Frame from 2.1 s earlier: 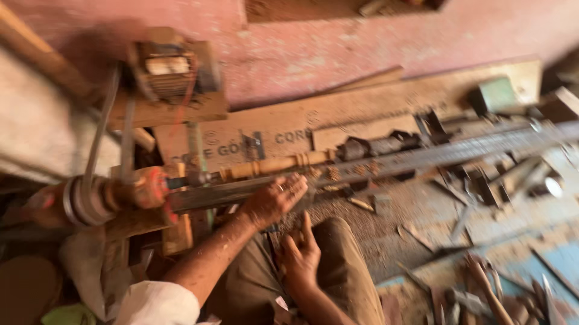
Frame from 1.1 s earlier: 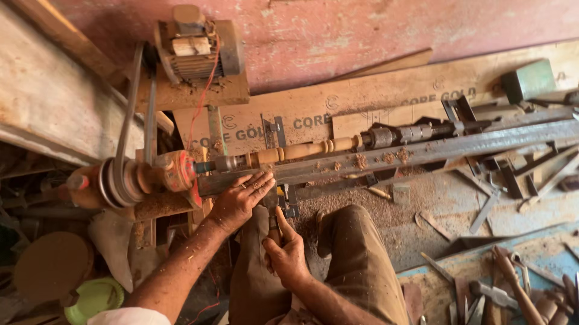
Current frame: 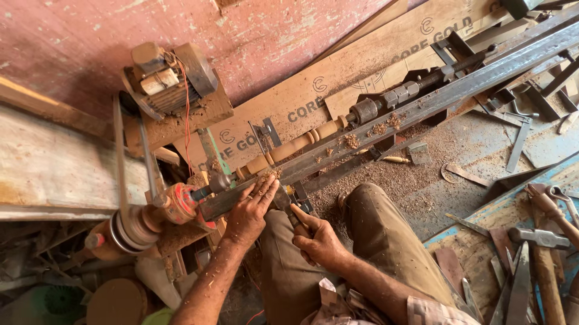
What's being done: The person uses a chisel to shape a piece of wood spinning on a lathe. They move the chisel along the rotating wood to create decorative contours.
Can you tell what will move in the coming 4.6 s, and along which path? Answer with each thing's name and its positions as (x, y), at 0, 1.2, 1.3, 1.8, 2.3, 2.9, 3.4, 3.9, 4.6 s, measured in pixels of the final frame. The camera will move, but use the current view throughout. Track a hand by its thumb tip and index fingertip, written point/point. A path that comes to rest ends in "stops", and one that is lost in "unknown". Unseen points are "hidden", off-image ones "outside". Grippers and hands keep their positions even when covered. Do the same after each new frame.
wide dark steel chisel: (288, 206) (282, 216) (277, 214) (274, 209) (303, 186) (310, 175) (298, 191) (385, 213) (475, 301)
left hand: (254, 202)/(276, 180) (269, 195)/(279, 176) (264, 195)/(280, 173) (266, 193)/(280, 175) (273, 197)/(284, 180) (272, 195)/(288, 176) (269, 196)/(281, 177) (293, 233)/(286, 203) (258, 224)/(255, 213)
right hand: (293, 239)/(295, 204) (277, 249)/(289, 215) (270, 242)/(284, 208) (261, 240)/(283, 209) (327, 212)/(315, 188) (334, 192)/(315, 173) (318, 217)/(309, 191) (389, 253)/(398, 254) outside

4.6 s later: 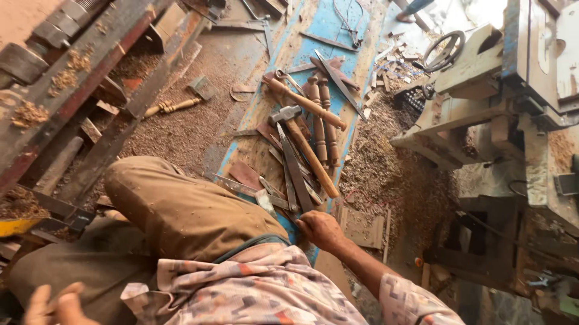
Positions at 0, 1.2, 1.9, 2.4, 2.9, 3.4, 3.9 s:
wide dark steel chisel: (295, 173) (271, 141) stops
narrow bluish steel chisel: hidden (198, 151) (51, 197) (47, 183) (46, 180) (58, 170) (52, 165)
left hand: (64, 302)/(46, 296) (71, 260)/(14, 250) (11, 224)/(3, 188) outside/(2, 179) outside/(6, 177) (8, 198)/(17, 163) outside/(5, 161)
right hand: (296, 226)/(302, 226) (188, 180)/(181, 159) (85, 213)/(64, 189) (86, 193)/(64, 173) (82, 191)/(57, 172) (101, 176)/(72, 157) (95, 170)/(63, 154)

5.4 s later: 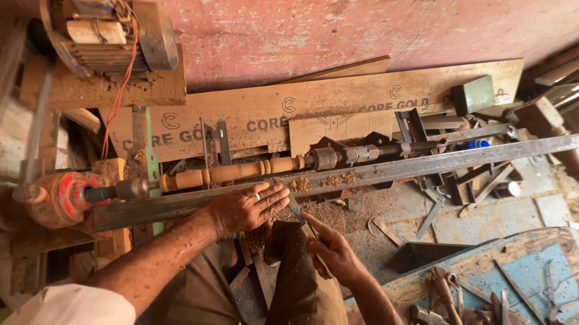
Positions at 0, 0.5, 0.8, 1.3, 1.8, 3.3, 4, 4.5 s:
narrow bluish steel chisel: (299, 213) (294, 209) (279, 220) (254, 235) (262, 224) (287, 210) (272, 217) (246, 227)
left hand: (265, 202)/(285, 197) (260, 203)/(285, 195) (266, 202)/(281, 195) (264, 203)/(274, 194) (255, 212)/(266, 200) (243, 207)/(272, 198) (248, 206)/(267, 195) (250, 208)/(265, 193)
right hand: (307, 241)/(304, 214) (307, 227)/(299, 205) (283, 242)/(285, 215) (246, 244)/(259, 223) (251, 247)/(264, 222) (300, 233)/(293, 209) (273, 240)/(277, 215) (236, 240)/(253, 220)

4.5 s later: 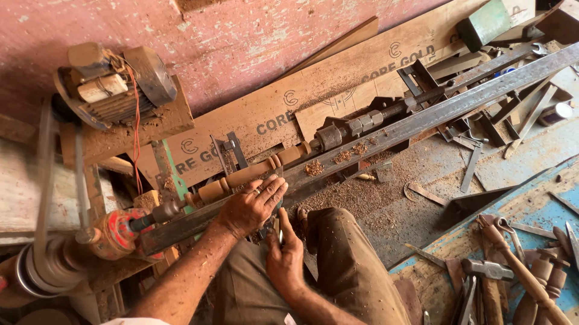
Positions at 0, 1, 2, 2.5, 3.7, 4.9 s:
narrow bluish steel chisel: (277, 219) (296, 207) (295, 214) (283, 214) (296, 204) (321, 186)
left hand: (274, 202)/(284, 184) (275, 199)/(288, 186) (265, 198)/(294, 189) (273, 198)/(285, 183) (271, 201)/(283, 186) (281, 190)/(307, 175)
right hand: (271, 234)/(282, 211) (300, 233)/(298, 207) (301, 239)/(303, 213) (280, 237)/(289, 211) (302, 231)/(302, 202) (340, 203)/(332, 181)

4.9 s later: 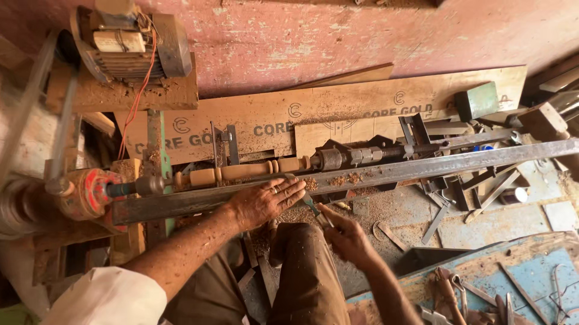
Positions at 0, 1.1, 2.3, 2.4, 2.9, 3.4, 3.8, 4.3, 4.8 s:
narrow bluish steel chisel: (312, 206) (287, 218) (270, 218) (269, 217) (272, 219) (273, 217) (277, 217) (263, 219) (274, 213)
left hand: (274, 199)/(303, 192) (283, 200)/(294, 186) (276, 200)/(295, 193) (274, 200)/(295, 191) (270, 196)/(298, 189) (268, 210)/(299, 186) (267, 195)/(301, 185) (233, 215)/(263, 196) (247, 205)/(265, 195)
right hand: (325, 227)/(323, 205) (284, 235)/(292, 210) (262, 223)/(280, 208) (262, 224)/(280, 208) (266, 226)/(282, 208) (270, 223)/(283, 207) (273, 224)/(287, 208) (264, 240)/(270, 206) (284, 230)/(277, 203)

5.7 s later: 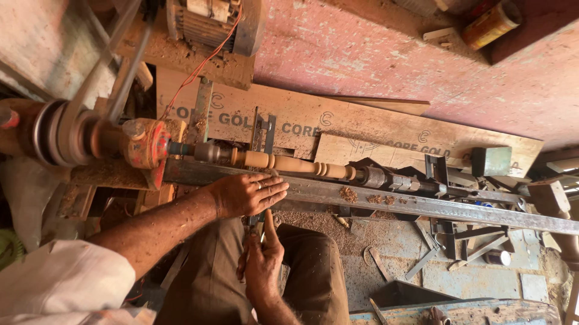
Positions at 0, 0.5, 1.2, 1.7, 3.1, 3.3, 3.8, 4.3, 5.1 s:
narrow bluish steel chisel: (255, 221) (278, 214) (293, 214) (281, 215) (283, 203) (279, 206) (253, 208) (278, 210) (272, 215)
left hand: (269, 198)/(283, 191) (267, 198)/(288, 191) (259, 193)/(289, 194) (263, 205)/(283, 199) (233, 199)/(275, 191) (243, 199)/(277, 190) (244, 202)/(263, 189) (237, 199)/(280, 192) (250, 208)/(278, 190)
right hand: (254, 234)/(268, 212) (280, 239)/(284, 209) (299, 231)/(297, 207) (281, 233)/(287, 208) (291, 227)/(290, 202) (281, 229)/(284, 205) (239, 230)/(261, 207) (289, 233)/(288, 209) (272, 241)/(279, 217)

